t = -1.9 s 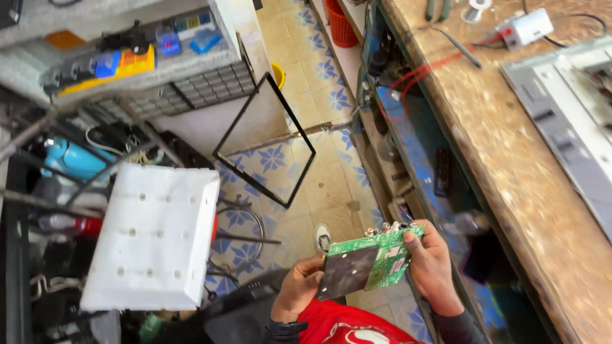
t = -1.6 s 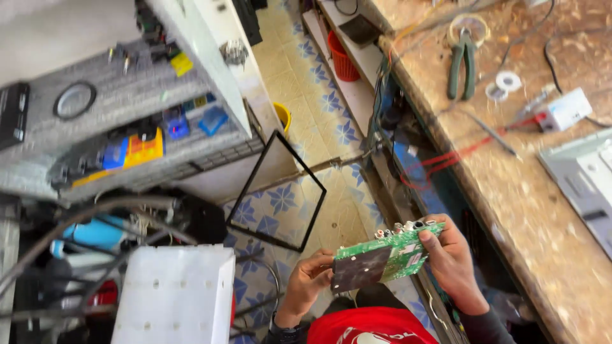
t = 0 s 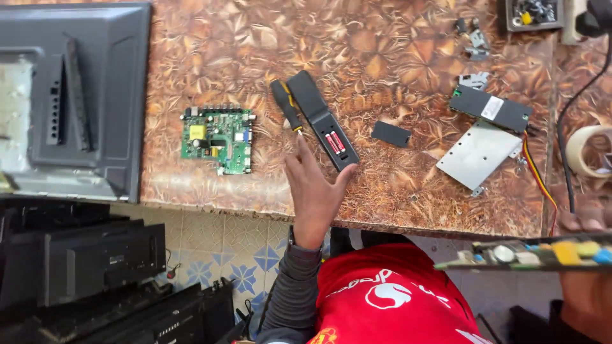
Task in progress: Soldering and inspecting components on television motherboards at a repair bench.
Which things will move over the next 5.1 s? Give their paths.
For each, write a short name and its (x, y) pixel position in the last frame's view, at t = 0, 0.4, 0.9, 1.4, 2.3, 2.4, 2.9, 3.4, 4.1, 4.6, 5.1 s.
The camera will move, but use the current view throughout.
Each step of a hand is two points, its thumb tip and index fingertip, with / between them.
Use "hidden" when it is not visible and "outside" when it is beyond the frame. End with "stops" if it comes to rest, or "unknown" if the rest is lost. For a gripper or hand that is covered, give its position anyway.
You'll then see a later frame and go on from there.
large green TV motherboard: (535, 254) (464, 266) (400, 261) (354, 182) (344, 191) (343, 191) (345, 191) (346, 195) (345, 194) (350, 187) (349, 182)
black insulating sheet: hidden hidden (379, 283) (338, 213) (326, 216) (326, 216) (337, 213) (341, 215) (336, 217) (339, 215) (331, 205)
black remote control: (323, 121) (343, 80) stops
yellow and black screwdriver: (293, 118) (352, 176) stops
left hand: (354, 165)/(297, 137) (373, 130)/(336, 100) (376, 308)/(375, 289) (319, 244)/(331, 232) (310, 251)/(313, 253) (310, 251)/(312, 254) (327, 256)/(327, 259) (313, 254)/(328, 260) (326, 256)/(316, 241) (328, 236)/(330, 218) (328, 230)/(329, 218)
right hand: outside (546, 272)/(535, 257) (435, 225)/(436, 211) (412, 245)/(412, 228) (336, 267)/(341, 237) (328, 282)/(342, 238) (333, 259)/(335, 247) (340, 251)/(342, 243) (336, 261)/(335, 250) (349, 227)/(338, 224) (346, 218)/(334, 220)

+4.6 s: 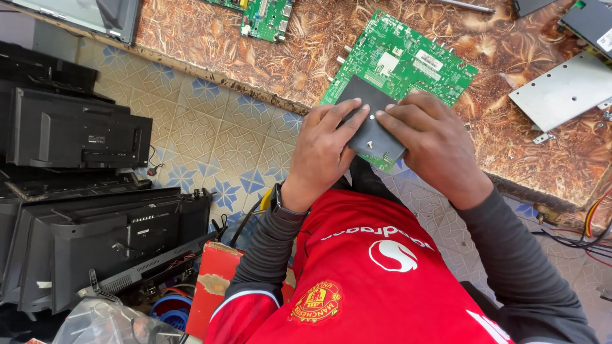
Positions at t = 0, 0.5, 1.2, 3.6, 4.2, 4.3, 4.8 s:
large green TV motherboard: (398, 86) (399, 79) (413, 80) (384, 99) stops
black insulating sheet: (371, 119) (365, 105) (384, 127) (339, 63) stops
white solder wire spool: hidden hidden hidden outside (419, 203) (355, 189) (296, 207)
soldering iron: hidden hidden hidden outside (491, 195) (445, 183) (382, 195)
left hand: (359, 131)/(371, 107) (364, 122)/(369, 108) (383, 185)/(385, 71) unknown
right hand: (392, 121)/(380, 116) (390, 111)/(375, 112) (430, 112)/(409, 91) outside (441, 237)/(448, 207) (393, 223)/(411, 199) (340, 231)/(350, 226)

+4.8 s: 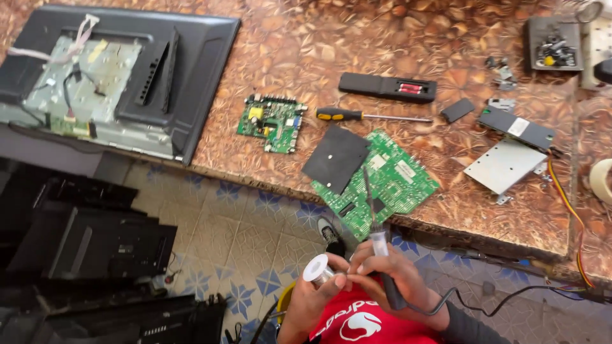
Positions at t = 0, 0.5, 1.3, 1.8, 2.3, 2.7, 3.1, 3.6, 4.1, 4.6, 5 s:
white solder wire spool: (318, 269) (310, 281) (316, 229) stops
soldering iron: (380, 244) (378, 244) (482, 238) (430, 224) (423, 226) (424, 222) (422, 222) (426, 224) (426, 212) (423, 224) (424, 232)
left hand: (345, 274)/(348, 270) (346, 280)/(342, 281) (334, 215)/(330, 217) (342, 216)/(337, 216) stops
right hand: (354, 277)/(359, 270) (358, 284)/(359, 268) (518, 267)/(494, 227) (424, 223)/(430, 216) (411, 228)/(420, 216) (415, 221)/(422, 213) (407, 220)/(417, 212) (412, 220)/(418, 212) (411, 208)/(419, 203) (407, 223)/(414, 212) (410, 233)/(420, 221)

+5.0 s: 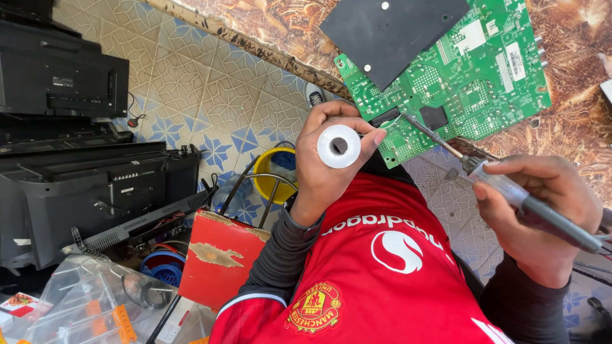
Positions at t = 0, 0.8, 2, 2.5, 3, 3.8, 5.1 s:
white solder wire spool: (338, 146) (333, 147) (343, 142) (343, 142) (344, 139) (343, 138) (263, 25)
soldering iron: (499, 183) (525, 179) (514, 168) (515, 167) (504, 175) (503, 173) (507, 199)
left hand: (381, 135)/(372, 132) (375, 132)/(366, 129) (382, 127)/(376, 123) (383, 128)/(376, 124) (384, 126)/(375, 121) (386, 123)/(377, 120) (381, 137)/(372, 112)
right hand: (475, 177)/(499, 164) (511, 184)/(527, 162) (500, 163)/(514, 153) (499, 161)/(514, 152) (483, 165)/(510, 154) (492, 167)/(506, 156) (502, 224)/(492, 182)

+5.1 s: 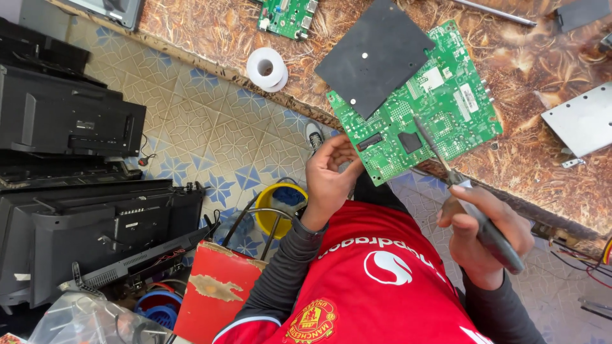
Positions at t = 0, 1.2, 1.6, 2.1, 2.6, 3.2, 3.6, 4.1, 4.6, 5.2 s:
large green TV motherboard: (417, 103) (415, 121) (414, 128) (412, 129) (398, 136) (405, 126) stops
soldering iron: (467, 199) (424, 211) (425, 215) (473, 217) (472, 221) (455, 220) (459, 220) (459, 219) (452, 218) (460, 222)
left hand: (366, 157)/(357, 137) (372, 169)/(374, 160) (366, 174)/(365, 168) (366, 173)/(363, 168) (360, 172)/(355, 170) (365, 172)/(363, 157) (367, 172)/(362, 162) stops
right hand: (463, 218)/(455, 187) (398, 209)/(398, 219) (400, 229)/(404, 218) (474, 227)/(472, 210) (455, 226)/(469, 207) (443, 220)/(454, 207) (444, 219)/(454, 207) (445, 220)/(456, 208) (439, 218)/(450, 206) (446, 220)/(456, 209)

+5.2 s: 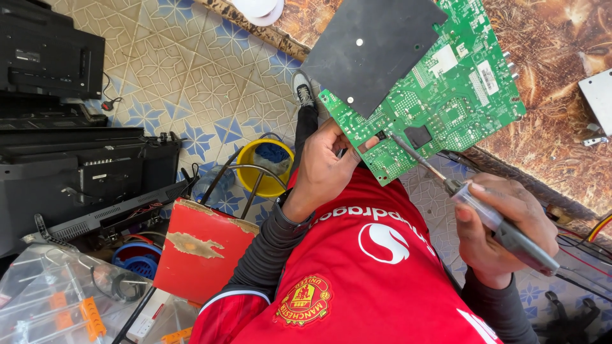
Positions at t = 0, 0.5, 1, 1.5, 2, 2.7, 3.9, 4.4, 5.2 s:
large green TV motherboard: (426, 88) (425, 88) (425, 88) (424, 89) (424, 88) (480, 41) stops
soldering iron: (478, 205) (475, 205) (474, 205) (467, 202) (466, 199) (528, 208) (473, 207) (473, 222) (488, 212)
small black capacitor: hidden hidden hidden hidden hidden (310, 133) (383, 207) (393, 215) (398, 191)
left hand: (373, 141)/(369, 128) (374, 142)/(370, 125) (374, 142)/(369, 126) (374, 142)/(365, 133) (372, 142)/(365, 127) (302, 127)/(301, 125) (377, 220)/(377, 191) (385, 229)/(395, 196) (394, 211)/(393, 179)
right hand: (463, 203)/(474, 189) (461, 203)/(471, 190) (457, 203)/(469, 190) (454, 201)/(466, 186) (452, 201)/(464, 184) (519, 212)/(535, 195) (398, 229)/(449, 229) (415, 226)/(452, 246) (412, 237)/(464, 232)

